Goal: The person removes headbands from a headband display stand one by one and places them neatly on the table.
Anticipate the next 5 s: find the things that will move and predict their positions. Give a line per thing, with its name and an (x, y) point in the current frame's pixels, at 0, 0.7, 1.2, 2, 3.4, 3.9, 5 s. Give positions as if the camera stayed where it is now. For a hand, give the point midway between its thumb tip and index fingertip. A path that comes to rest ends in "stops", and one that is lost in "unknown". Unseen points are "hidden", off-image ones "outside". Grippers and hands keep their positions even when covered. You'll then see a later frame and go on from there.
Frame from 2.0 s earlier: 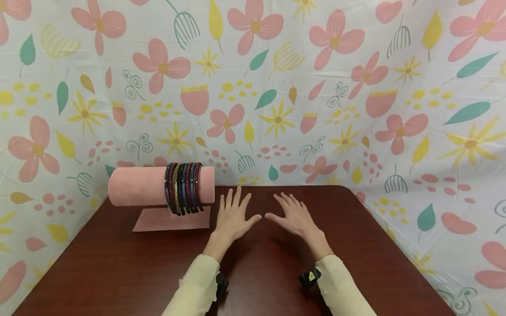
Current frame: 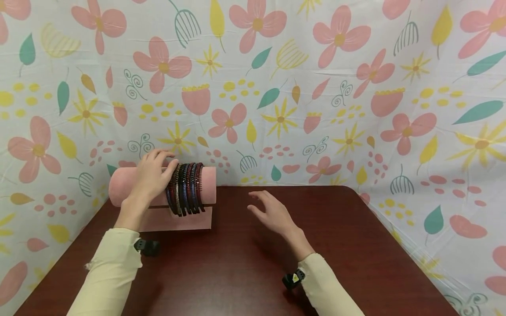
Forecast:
left hand: (184, 158) (170, 163) stops
right hand: (257, 201) (251, 198) (246, 197) (234, 191) (206, 184) (202, 183) (208, 184)

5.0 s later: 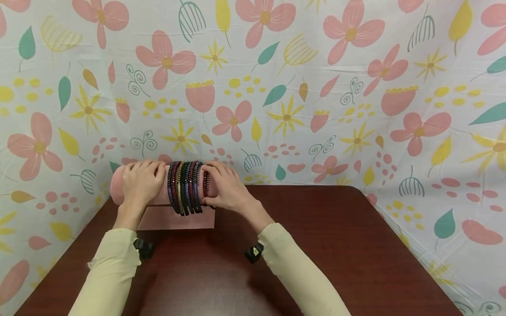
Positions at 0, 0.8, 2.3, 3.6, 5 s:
dark red beaded headband: (206, 185) (206, 185) (220, 184) (228, 201) (228, 216)
right hand: (211, 184) (211, 183) (228, 180) (234, 194) (229, 210)

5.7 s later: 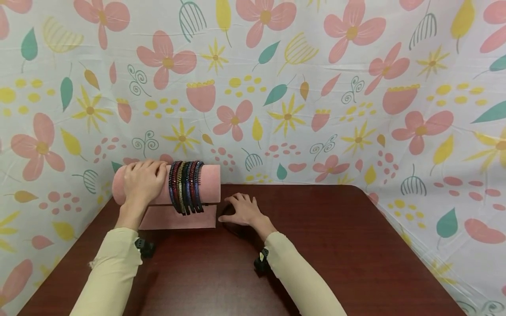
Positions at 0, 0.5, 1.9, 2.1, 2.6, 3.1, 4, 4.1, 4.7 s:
right hand: (231, 208) (234, 192) (226, 175) (219, 176) (206, 178) (201, 179) (204, 180) (205, 180) (209, 182)

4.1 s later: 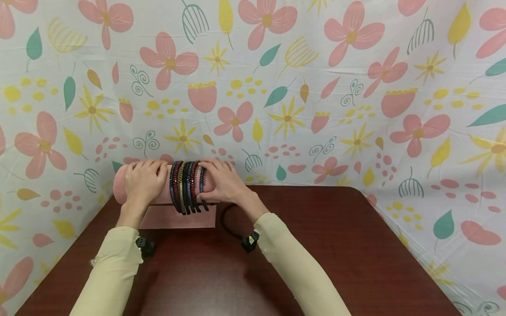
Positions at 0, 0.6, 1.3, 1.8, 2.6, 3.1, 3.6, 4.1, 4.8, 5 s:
blue beaded headband: (202, 184) (207, 185) (213, 184) (221, 185) (232, 187) (242, 191) (249, 194) (256, 204) (262, 209) (263, 210)
right hand: (205, 180) (209, 182) (217, 178) (225, 178) (237, 182) (245, 186) (251, 190) (259, 196) (266, 201) (266, 202)

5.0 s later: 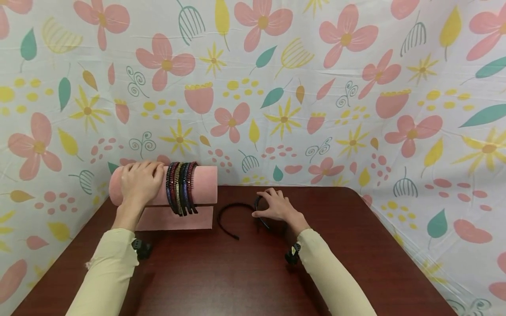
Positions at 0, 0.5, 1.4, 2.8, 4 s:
blue beaded headband: (260, 211) (263, 213) (267, 217) (276, 217) (276, 217)
right hand: (263, 203) (266, 204) (266, 207) (254, 192) (231, 181)

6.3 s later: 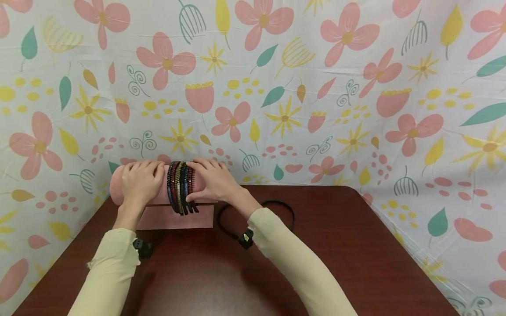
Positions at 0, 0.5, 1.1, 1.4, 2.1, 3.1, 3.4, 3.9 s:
red beaded headband: (191, 185) (192, 185) (201, 184) (206, 183) (215, 184) (231, 185) (235, 187) (243, 189)
right hand: (194, 180) (197, 182) (204, 180) (209, 179) (219, 178) (235, 179) (238, 181) (245, 185)

